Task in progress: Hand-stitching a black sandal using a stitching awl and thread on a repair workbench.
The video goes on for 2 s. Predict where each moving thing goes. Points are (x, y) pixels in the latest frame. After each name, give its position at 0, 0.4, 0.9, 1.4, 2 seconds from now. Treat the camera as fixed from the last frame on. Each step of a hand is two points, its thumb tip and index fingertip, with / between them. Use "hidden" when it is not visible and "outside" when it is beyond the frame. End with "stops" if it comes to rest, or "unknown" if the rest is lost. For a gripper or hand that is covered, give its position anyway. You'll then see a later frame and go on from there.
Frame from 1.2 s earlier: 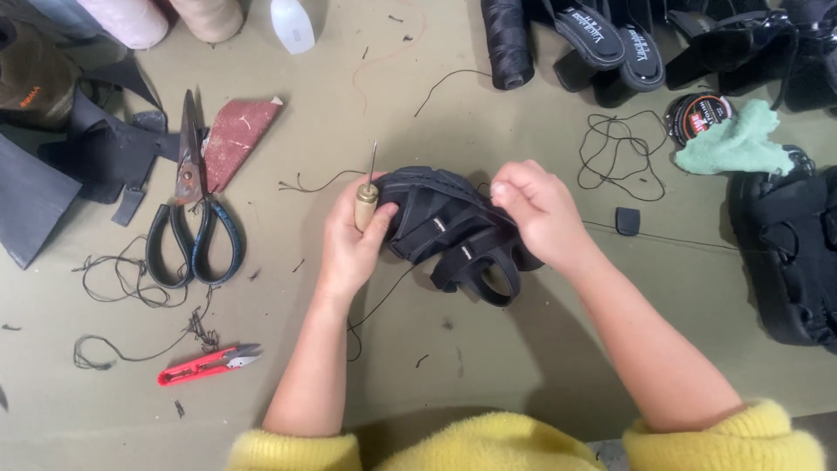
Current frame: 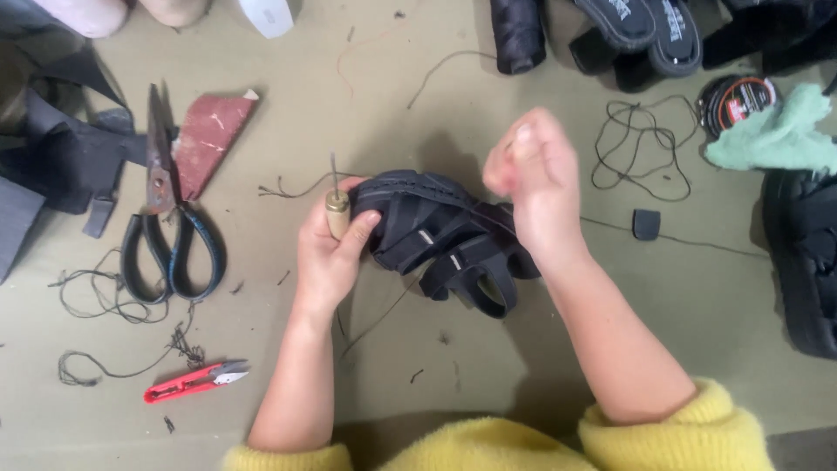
black strappy sandal: (442, 235) (440, 235) (444, 236) (448, 238) (420, 241)
long black stitching thread: (667, 238) (671, 231) (719, 270) (704, 278) (730, 388)
right hand: (529, 123)/(513, 149) (563, 114)/(543, 138) (557, 187)/(551, 193) (833, 354)/outside (443, 249)/(492, 166)

